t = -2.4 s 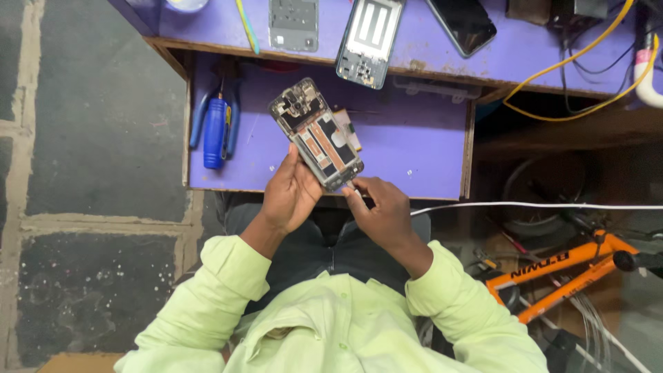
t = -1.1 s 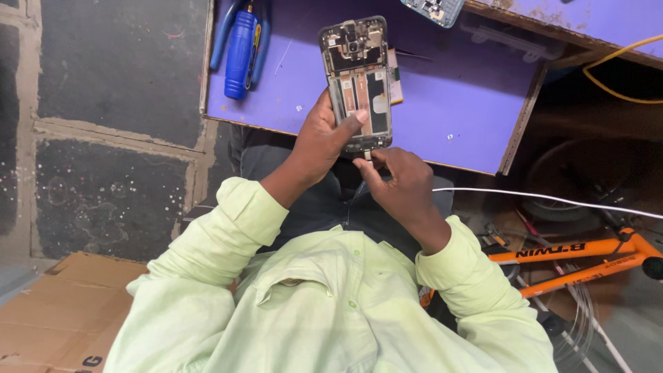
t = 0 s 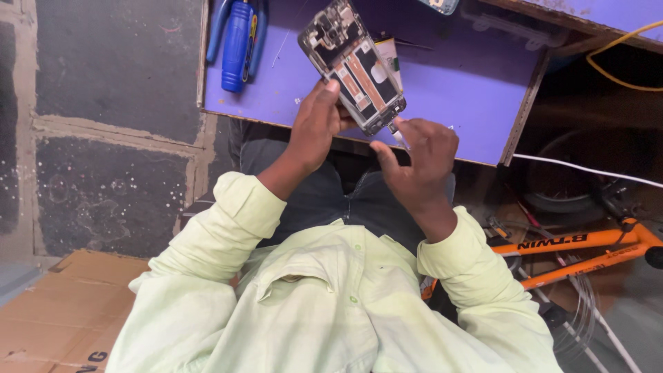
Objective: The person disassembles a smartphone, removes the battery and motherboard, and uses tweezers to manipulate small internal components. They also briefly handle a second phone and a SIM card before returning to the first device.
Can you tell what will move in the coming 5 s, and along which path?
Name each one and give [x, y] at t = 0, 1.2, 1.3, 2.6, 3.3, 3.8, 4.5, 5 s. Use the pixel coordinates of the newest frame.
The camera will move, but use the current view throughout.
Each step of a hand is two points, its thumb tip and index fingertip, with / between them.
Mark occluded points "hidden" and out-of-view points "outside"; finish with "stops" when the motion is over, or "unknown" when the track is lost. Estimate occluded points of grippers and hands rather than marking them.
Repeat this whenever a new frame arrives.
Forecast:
opened smartphone with exposed internals: [351, 67] [378, 88] [380, 96] [374, 90] [365, 75] [371, 83] [343, 60] [350, 65]
white charging cable: [565, 164] [622, 178] [620, 176] [560, 205] [595, 190] [606, 188] [600, 181] [579, 193]
small white USB adapter: [395, 131] hidden hidden hidden [397, 148] [397, 157] [379, 140] [368, 142]
left hand: [328, 82]/[352, 73] [355, 113]/[376, 113] [358, 116]/[380, 114] [369, 107]/[383, 99] [355, 98]/[373, 86] [356, 116]/[374, 67] [317, 84]/[346, 34] [318, 77]/[359, 42]
right hand: [372, 142]/[397, 122] [380, 138]/[389, 132] [380, 140]/[389, 134] [366, 147]/[365, 137] [363, 153]/[415, 97] [364, 165]/[429, 104] [365, 162]/[402, 120] [356, 158]/[367, 139]

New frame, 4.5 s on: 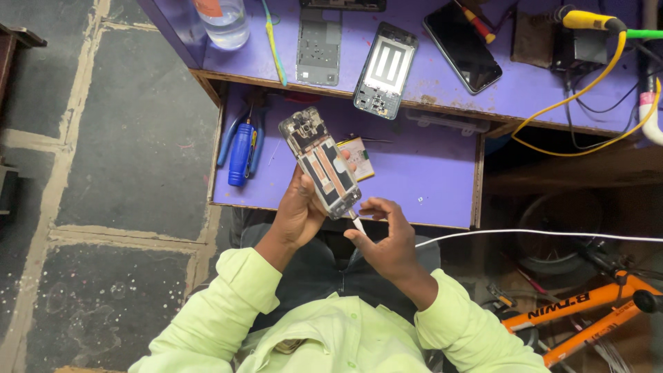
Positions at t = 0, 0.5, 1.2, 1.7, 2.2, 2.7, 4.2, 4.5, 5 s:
opened smartphone with exposed internals: [320, 163] [326, 165] [322, 163] [324, 166] [323, 166] [325, 167] [332, 172] stops
white charging cable: [523, 231] [516, 242] [508, 250] [498, 250] [492, 245] [487, 244] [523, 248] stops
small white USB adapter: [352, 214] [348, 218] [337, 221] [336, 224] [336, 225] [338, 227] [344, 230] [348, 230] [351, 229]
left hand: [302, 180]/[322, 145] [303, 175]/[332, 150] [291, 167]/[335, 151] [293, 168]/[337, 154] [294, 171]/[337, 155] [296, 174]/[340, 158] [303, 179]/[346, 162] [307, 184]/[346, 161] [308, 188]/[345, 159]
right hand: [346, 234]/[371, 199] [340, 232]/[348, 216] [334, 249]/[339, 214] [333, 251]/[339, 216] [333, 250]/[339, 221] [338, 246]/[340, 223] [343, 242]/[340, 231] [345, 240]/[341, 232] [342, 238]/[346, 233]

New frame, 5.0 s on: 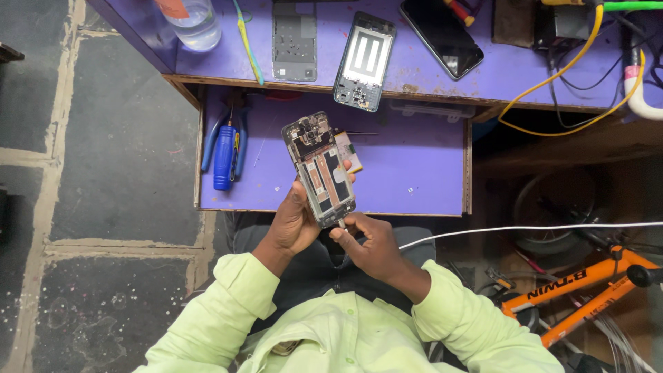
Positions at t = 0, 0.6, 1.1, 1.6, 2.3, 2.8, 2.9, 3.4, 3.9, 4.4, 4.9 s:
opened smartphone with exposed internals: [319, 169] [317, 171] [315, 171] [312, 173] [309, 176] [322, 156] stops
white charging cable: [518, 227] [519, 225] [523, 222] [519, 222] [511, 221] [490, 225] [485, 225] [482, 221] [482, 217] [486, 216] [497, 216]
left hand: [293, 185]/[330, 153] [294, 188]/[325, 152] [294, 189]/[323, 156] [304, 195]/[315, 154] [312, 186]/[307, 164] [324, 186]/[313, 163] [325, 186]/[316, 164] stops
right hand: [334, 233]/[338, 227] [342, 225]/[342, 223] [341, 225]/[340, 224] [343, 220]/[339, 215] [350, 214]/[346, 216] [354, 204]/[355, 210] stops

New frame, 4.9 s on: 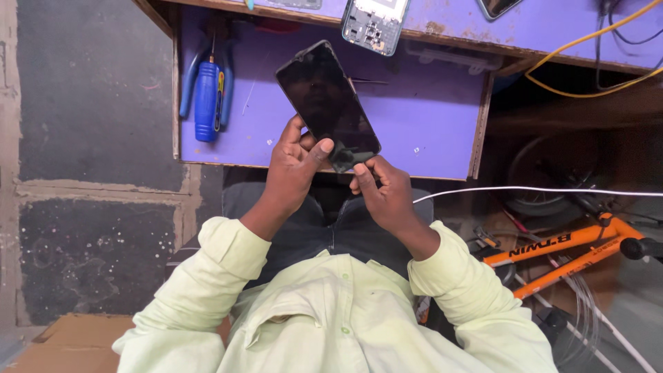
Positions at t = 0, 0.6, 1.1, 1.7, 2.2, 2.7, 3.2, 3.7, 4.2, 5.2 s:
opened smartphone with exposed internals: [328, 106] [330, 109] [330, 109] [327, 111] [327, 109] [294, 138] [304, 132] [307, 131] [309, 131] [255, 112]
white charging cable: [523, 188] [531, 194] [536, 198] [540, 197] [523, 195] [494, 180] [487, 197] [491, 199] stops
left hand: [328, 143]/[320, 111] [329, 142]/[322, 110] [329, 143]/[322, 110] [326, 143]/[320, 110] [326, 145]/[320, 111] [265, 144]/[302, 101] [263, 137]/[336, 116] [267, 136]/[339, 117] [269, 134]/[337, 117] [212, 127]/[276, 99]
right hand: [357, 167]/[359, 176] [357, 166]/[358, 176] [356, 167]/[358, 177] [354, 168]/[357, 177] [355, 167]/[357, 176] [339, 188]/[343, 167] [334, 193]/[346, 183] [331, 194]/[345, 186] [331, 194]/[344, 185] [324, 201]/[336, 198]

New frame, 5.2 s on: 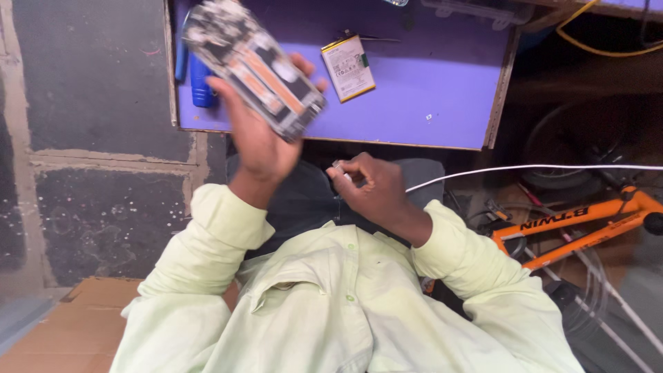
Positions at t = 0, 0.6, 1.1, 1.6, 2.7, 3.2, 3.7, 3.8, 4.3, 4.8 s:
opened smartphone with exposed internals: [254, 67] [311, 93] [321, 99] [300, 88] [281, 68] stops
white charging cable: [518, 166] [514, 156] [528, 152] [563, 146] outside outside outside outside [607, 215] [530, 170]
small white USB adapter: [338, 165] [416, 55] [423, 43] [431, 29] hidden [393, 68] stops
blue POCO smartphone: hidden hidden hidden hidden hidden hidden hidden outside [350, 89] [342, 82]
left hand: [206, 84]/[277, 53] [267, 88]/[339, 82] [279, 91]/[351, 93] [273, 81]/[310, 76] outside unknown
right hand: [330, 170]/[343, 167] [407, 69]/[422, 49] [408, 40]/[410, 34] [430, 47]/[433, 44] [413, 83]/[418, 76] [396, 104]/[397, 98] [396, 96]/[398, 86] [410, 91]/[413, 81] [405, 131]/[408, 113] [363, 141]/[378, 134]

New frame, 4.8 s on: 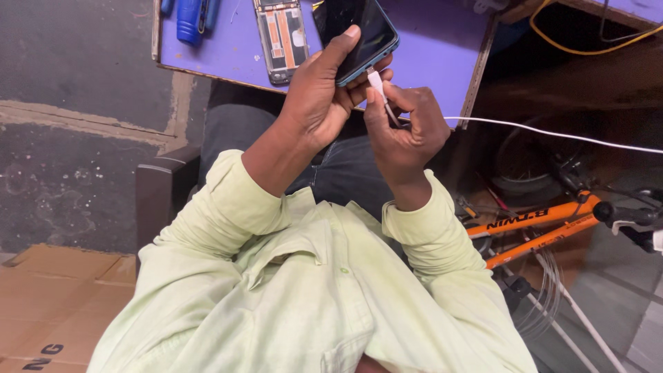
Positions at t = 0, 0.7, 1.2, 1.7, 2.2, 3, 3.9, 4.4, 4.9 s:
white charging cable: [528, 127] [533, 140] [553, 144] [568, 139] [556, 152] [563, 125] [559, 122] [544, 129] [531, 123]
blue POCO smartphone: [354, 29] [350, 20] outside outside [353, 25] [359, 32] [368, 46] [369, 48] [366, 51]
left hand: [350, 31]/[373, 44] [350, 22]/[368, 34] [356, 29]/outside [351, 34]/outside [355, 70]/[356, 44] [337, 59]/[354, 75] [354, 76]/[351, 90] [346, 72]/[348, 92] [338, 70]/[347, 64]
right hand: [369, 92]/[386, 86] [382, 83]/[381, 94] [380, 80]/[372, 93] [384, 79]/[369, 82] [393, 81]/[397, 50] [342, 114]/[403, 41] [350, 106]/[412, 47] stops

